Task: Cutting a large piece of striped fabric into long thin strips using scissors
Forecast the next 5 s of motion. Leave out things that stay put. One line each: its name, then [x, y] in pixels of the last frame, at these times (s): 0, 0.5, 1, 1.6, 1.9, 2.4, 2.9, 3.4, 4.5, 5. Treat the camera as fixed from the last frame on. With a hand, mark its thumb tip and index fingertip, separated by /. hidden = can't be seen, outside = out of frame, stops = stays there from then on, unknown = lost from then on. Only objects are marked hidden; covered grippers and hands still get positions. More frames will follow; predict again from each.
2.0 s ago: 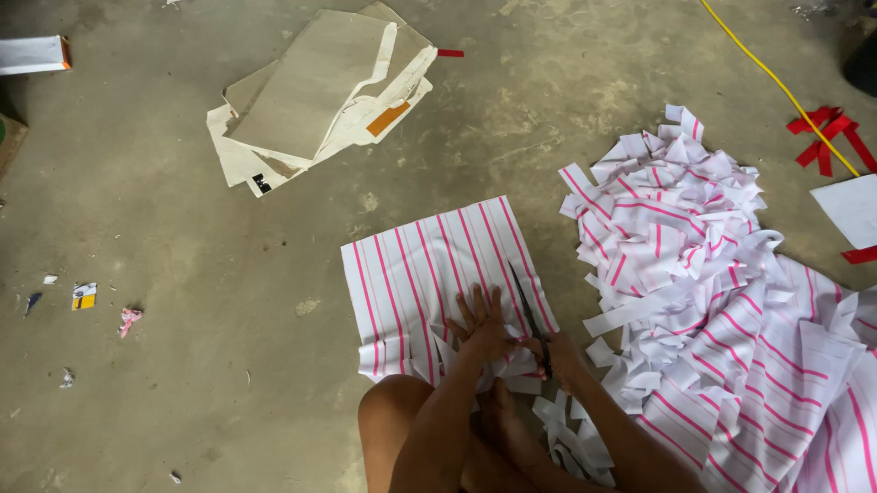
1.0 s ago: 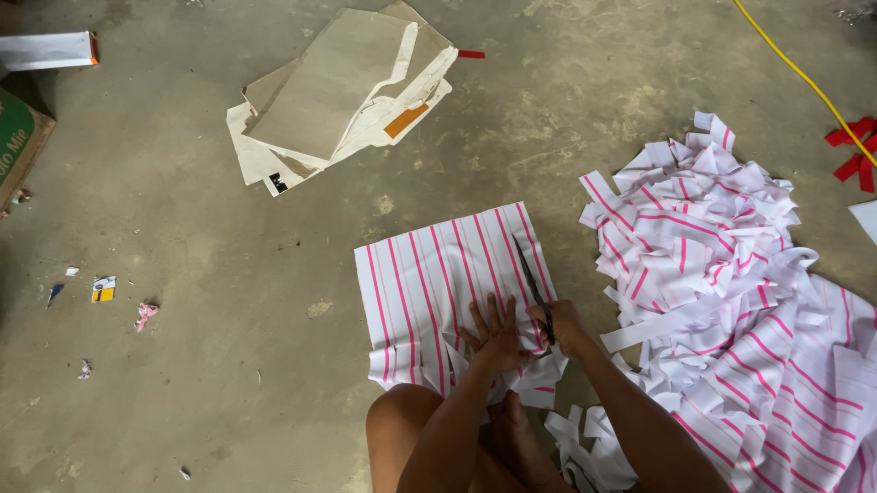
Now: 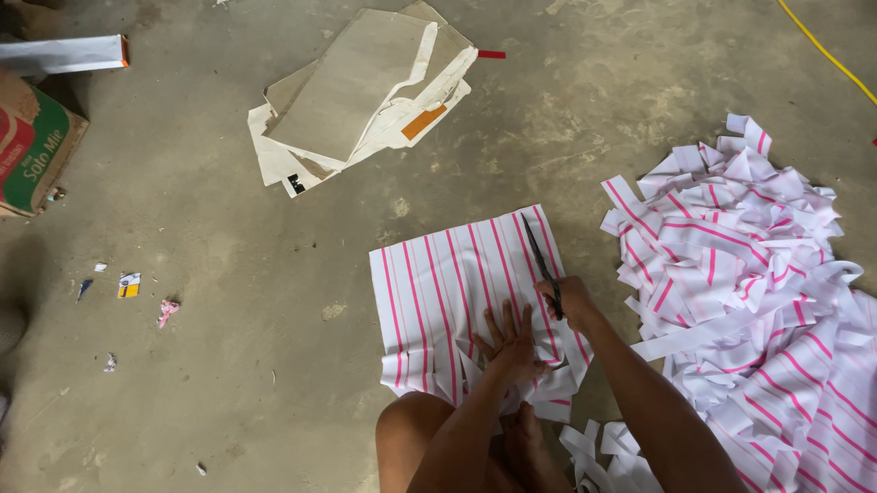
black scissors: [547, 274] [558, 269] [611, 357] [612, 363] [610, 364] [614, 365] [596, 415] [568, 420] [548, 373] [541, 347]
pink-striped white fabric piece: [473, 296] [473, 296] [473, 296] [473, 296] [473, 296] [469, 307] [462, 306] [455, 304] stops
pink-striped fabric strip: hidden hidden [565, 283] [551, 286] [715, 233] hidden hidden hidden hidden hidden
left hand: [549, 368]/[525, 306] [549, 370]/[524, 305] [551, 370]/[529, 305] [568, 296]/[560, 294] [696, 239]/[717, 210] [528, 358]/[525, 348] [524, 340]/[510, 295] [529, 374]/[498, 298] [523, 371]/[495, 296] [518, 370]/[494, 294]
right hand: [534, 284]/[542, 295] [544, 281]/[554, 295] [599, 370]/[613, 393] [604, 384]/[616, 398] [603, 384]/[613, 397] [614, 376]/[614, 396] [591, 438]/[585, 448] [550, 432]/[572, 451] [536, 393]/[547, 405] [524, 361]/[538, 378]

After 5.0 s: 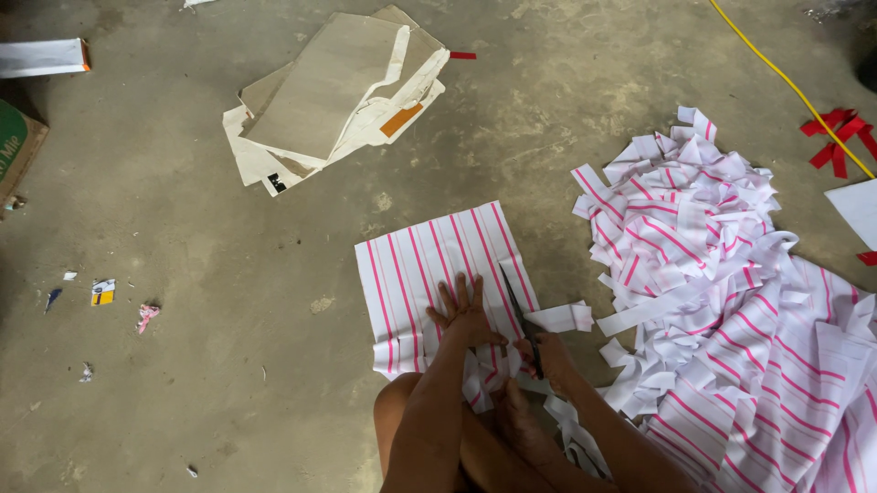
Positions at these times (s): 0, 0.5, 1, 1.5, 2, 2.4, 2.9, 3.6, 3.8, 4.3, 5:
black scissors: [523, 325] [525, 327] [515, 303] [507, 287] [502, 271] [500, 264] [498, 251] [600, 331] stops
pink-striped fabric strip: hidden hidden hidden hidden hidden hidden [515, 269] [515, 269] [515, 269] [601, 235] hidden
left hand: [504, 346]/[477, 278] [504, 345]/[476, 277] [505, 345]/[476, 278] [503, 344]/[475, 276] [504, 342]/[474, 275] [500, 342]/[474, 275] [501, 341]/[474, 275] [502, 338]/[477, 275] [511, 295]/[500, 257] [605, 221]/[613, 211] [523, 344]/[527, 344]
right hand: [508, 339]/[522, 354] [509, 355]/[519, 371] [500, 315]/[512, 333] [494, 300]/[506, 315] [488, 278]/[501, 297] [487, 274]/[500, 288] [486, 260]/[497, 274] [587, 345]/[595, 372] [579, 353]/[594, 369] [581, 355]/[591, 364] [582, 357]/[593, 371]

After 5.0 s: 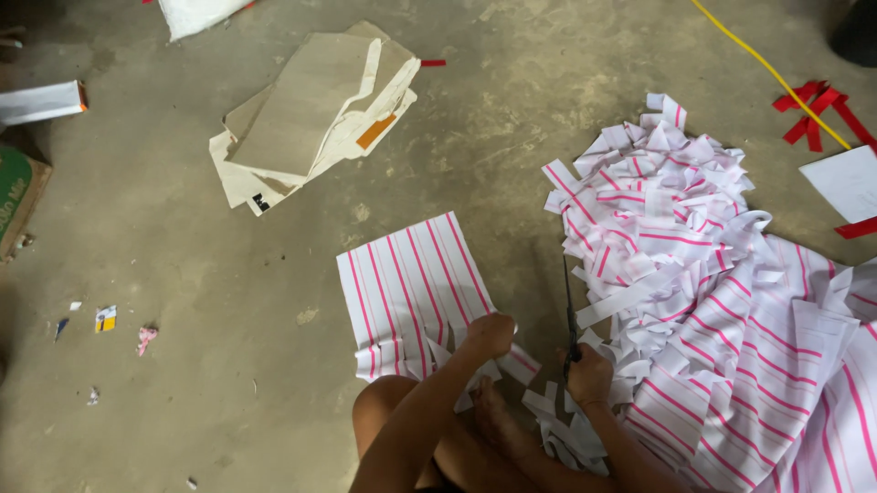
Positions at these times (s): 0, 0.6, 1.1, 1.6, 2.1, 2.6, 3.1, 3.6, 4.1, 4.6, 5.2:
black scissors: [571, 326] [572, 331] [588, 372] [582, 365] [558, 354] [544, 336] [534, 322] [524, 306] [513, 290] [502, 275] [496, 265]
pink-striped white fabric piece: [414, 296] [454, 291] [451, 288] [450, 292] [438, 288] stops
left hand: [500, 339]/[505, 339] [499, 327]/[457, 272] [513, 337]/[510, 326] [507, 314]/[497, 301] [510, 324]/[472, 274] stops
right hand: [561, 348]/[572, 361] [560, 354]/[572, 368] [590, 402]/[615, 413] [580, 390]/[597, 395] [551, 374]/[577, 392] [540, 359]/[553, 363] [527, 340]/[541, 350] [516, 321]/[529, 333] [507, 304]/[520, 316] [496, 290]/[509, 300] [490, 279]/[503, 287]

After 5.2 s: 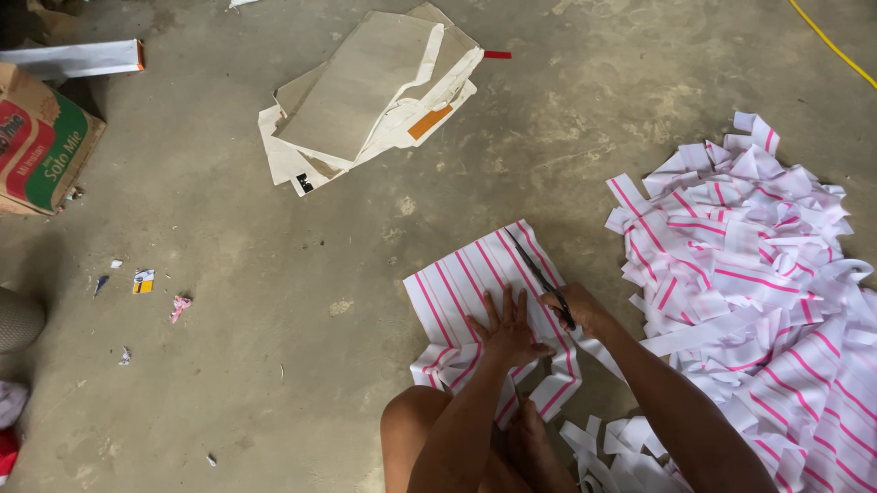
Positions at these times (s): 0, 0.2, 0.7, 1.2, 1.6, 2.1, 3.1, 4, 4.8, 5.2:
black scissors: [547, 283] [545, 281] [542, 274] [607, 351] [610, 351] [613, 353] [637, 380] [577, 385] [561, 361] [547, 337]
pink-striped white fabric piece: [489, 303] [489, 303] [489, 303] [489, 303] [489, 303] [489, 303] [489, 317] [470, 309] stops
pink-striped fabric strip: [574, 326] [574, 326] [574, 326] [574, 326] [563, 300] [709, 185] hidden hidden hidden hidden
left hand: [552, 351]/[523, 292] [553, 351]/[523, 291] [552, 353]/[524, 292] [557, 352]/[521, 291] [557, 300]/[558, 300] [692, 243]/[702, 233] [587, 365]/[597, 369] [539, 372]/[494, 299] [529, 370]/[492, 296] [526, 367]/[489, 296]
right hand: [538, 297]/[551, 307] [536, 295]/[550, 307] [535, 287]/[544, 295] [587, 377]/[601, 387] [587, 369]/[602, 392] [591, 370]/[605, 395] [621, 409]/[631, 432] [566, 407]/[588, 424] [552, 383]/[572, 394] [539, 356]/[549, 366]

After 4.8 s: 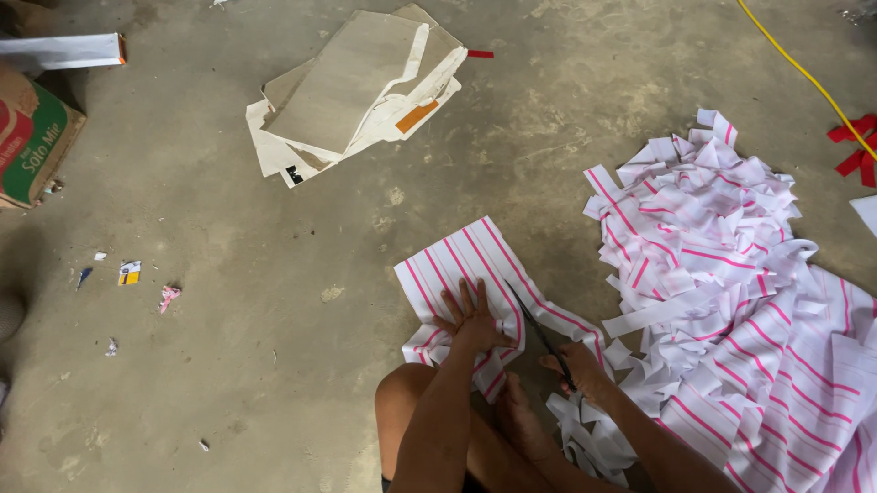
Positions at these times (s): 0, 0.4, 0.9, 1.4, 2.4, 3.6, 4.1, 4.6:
black scissors: [544, 340] [531, 318] [520, 302] [510, 284] [499, 257] [562, 334] [578, 350] [577, 354]
pink-striped fabric strip: hidden hidden hidden hidden [525, 296] [542, 287] [549, 295] [647, 217]
left hand: [515, 348]/[479, 281] [512, 345]/[476, 280] [511, 344]/[475, 279] [516, 345]/[474, 279] [513, 343]/[473, 279] [542, 227]/[541, 227] [559, 328]/[566, 280] [603, 241]/[615, 238]
right hand: [536, 360]/[555, 369] [524, 335]/[533, 345] [511, 314]/[523, 328] [499, 293]/[512, 307] [493, 273]/[505, 282] [546, 358]/[560, 375] [554, 367]/[565, 384] [551, 372]/[559, 381]

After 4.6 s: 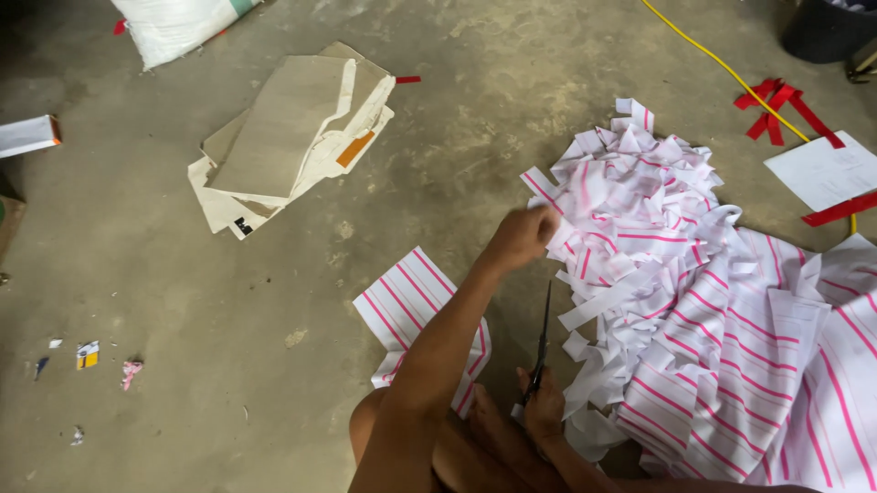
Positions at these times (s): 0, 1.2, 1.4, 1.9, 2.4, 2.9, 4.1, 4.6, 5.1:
black scissors: [541, 348] [524, 384] [513, 380] [504, 365] [483, 347] [473, 333] [440, 299] [447, 290] [529, 329]
left hand: [536, 237]/[545, 233] [467, 362]/[419, 304] [465, 364]/[419, 304] [463, 362]/[419, 302] [462, 360]/[417, 301] [443, 349]/[412, 301] [455, 360]/[413, 303] [459, 360]/[414, 303] [462, 355]/[415, 302]
right hand: [519, 370]/[529, 378] [526, 415]/[551, 429] [499, 394]/[529, 410] [504, 387]/[524, 394] [482, 369]/[500, 375] [475, 344]/[484, 357] [430, 313]/[450, 322] [445, 312]/[460, 325] [513, 355]/[531, 365]

